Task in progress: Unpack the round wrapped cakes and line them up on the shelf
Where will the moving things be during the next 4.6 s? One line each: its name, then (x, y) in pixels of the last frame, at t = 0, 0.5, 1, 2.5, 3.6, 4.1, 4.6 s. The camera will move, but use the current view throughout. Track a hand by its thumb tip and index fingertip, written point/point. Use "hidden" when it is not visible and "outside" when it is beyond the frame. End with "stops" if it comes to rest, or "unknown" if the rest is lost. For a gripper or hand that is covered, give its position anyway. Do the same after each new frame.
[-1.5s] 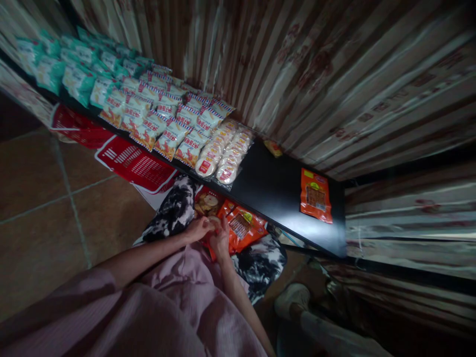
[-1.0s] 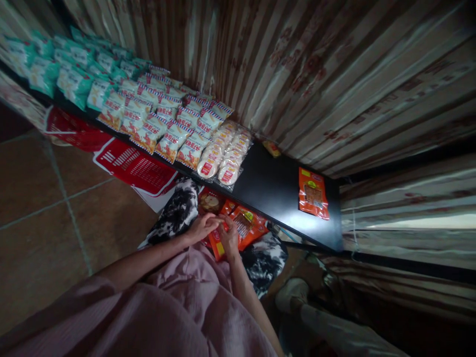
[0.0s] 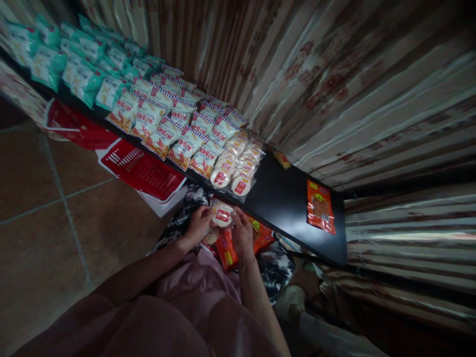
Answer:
round wrapped cake with red label: (222, 214) (220, 198) (219, 197) (218, 224) (225, 212) (220, 211) (208, 210)
left hand: (213, 210)/(213, 210) (214, 201)/(211, 204) (213, 198)/(212, 198) (213, 217)/(213, 213) (212, 216)/(210, 216) (208, 202)/(213, 208) (205, 209)/(208, 206)
right hand: (234, 212)/(234, 207) (225, 203)/(229, 199) (226, 196)/(226, 195) (226, 220)/(221, 217) (235, 209)/(233, 206) (219, 214)/(218, 207) (211, 231)/(201, 218)

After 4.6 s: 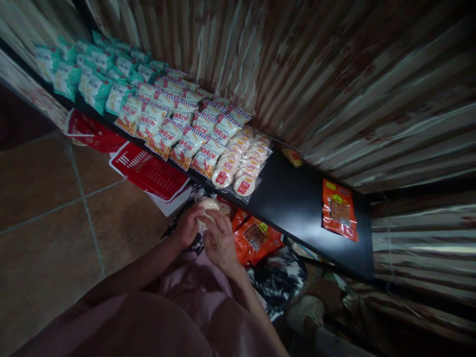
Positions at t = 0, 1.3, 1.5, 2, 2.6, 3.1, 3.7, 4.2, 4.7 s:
round wrapped cake with red label: (207, 210) (222, 221) (225, 224) (228, 223) (225, 216) (252, 205) (281, 191) (282, 183) (291, 167)
left hand: (205, 209)/(208, 206) (218, 226)/(218, 223) (222, 232)/(221, 227) (224, 230)/(222, 229) (219, 220)/(219, 221) (240, 211)/(244, 207) (267, 198)/(274, 191) (269, 198)/(272, 185) (286, 177)/(285, 167)
right hand: (210, 232)/(199, 218) (232, 225)/(233, 218) (232, 226)/(234, 220) (238, 225)/(229, 223) (231, 218)/(228, 216) (260, 213)/(257, 209) (285, 197)/(282, 197) (288, 188)/(284, 190) (294, 172)/(291, 174)

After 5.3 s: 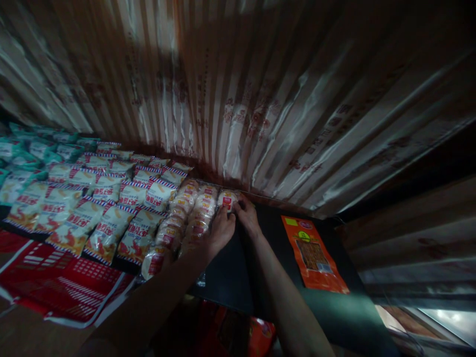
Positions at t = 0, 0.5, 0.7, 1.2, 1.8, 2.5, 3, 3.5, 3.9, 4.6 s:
left hand: (232, 215)/(229, 206) (235, 217)/(232, 207) (235, 216)/(232, 206) (234, 214)/(233, 204) (234, 211)/(233, 201) (234, 212)/(232, 202) (235, 235)/(235, 225) (186, 290)/(194, 265) (163, 279)/(157, 255) (156, 272)/(159, 249)
right hand: (236, 202)/(234, 201) (242, 208)/(241, 209) (239, 201)/(238, 199) (236, 196)/(234, 196) (233, 198)/(237, 192) (232, 202)/(234, 193) (232, 224)/(229, 212) (204, 267)/(208, 247) (182, 266)/(188, 243) (180, 265)/(186, 244)

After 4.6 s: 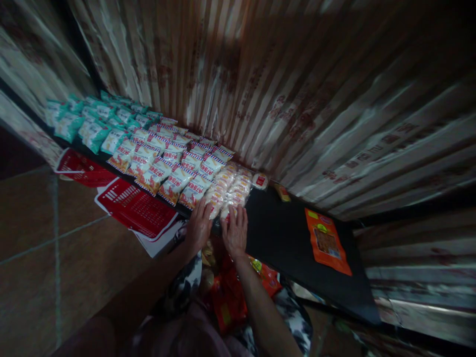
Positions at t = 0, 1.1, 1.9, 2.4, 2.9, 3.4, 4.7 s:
round wrapped cake with red label: hidden hidden hidden (211, 275) (216, 276) (223, 277) (224, 279)
left hand: (208, 219)/(212, 205) (210, 223)/(215, 208) (206, 295)/(211, 280) (205, 281)/(212, 270) (219, 296)/(227, 277) (217, 298)/(227, 285) (215, 294)/(221, 280)
right hand: (225, 219)/(229, 208) (230, 223)/(236, 208) (222, 283)/(218, 273) (221, 275)/(221, 263) (225, 275)/(224, 267) (232, 275)/(228, 271) (235, 274)/(238, 265)

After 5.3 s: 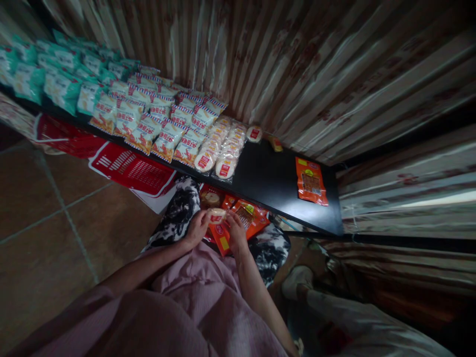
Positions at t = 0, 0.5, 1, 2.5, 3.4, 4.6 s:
round wrapped cake with red label: (216, 215) (216, 218) (221, 218) (222, 214) (225, 212) (258, 182)
left hand: (209, 214)/(211, 215) (208, 214)/(211, 216) (216, 218)/(214, 221) (215, 218)/(214, 218) (220, 219)/(218, 219) (243, 191)/(247, 178)
right hand: (227, 214)/(227, 212) (227, 215)/(227, 217) (235, 212)/(231, 214) (226, 220)/(224, 215) (232, 215)/(232, 212) (265, 187)/(265, 186)

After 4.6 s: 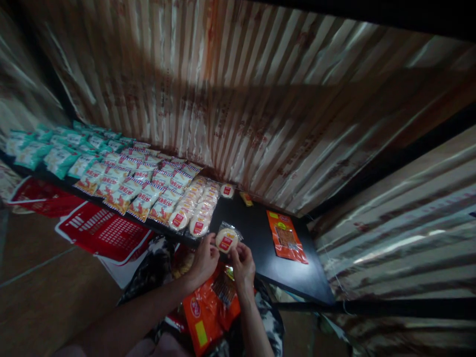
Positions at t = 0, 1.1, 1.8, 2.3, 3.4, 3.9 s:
round wrapped cake with red label: (227, 240) (229, 220) (229, 206) (229, 202) (227, 198) (227, 197)
left hand: (214, 251)/(217, 237) (224, 233)/(224, 221) (227, 215)/(228, 210) (229, 209)/(228, 206) stops
right hand: (233, 247)/(235, 245) (232, 227)/(235, 223) (232, 213)/(234, 210) (233, 208)/(235, 204) (231, 204)/(233, 200) (231, 205)/(233, 200)

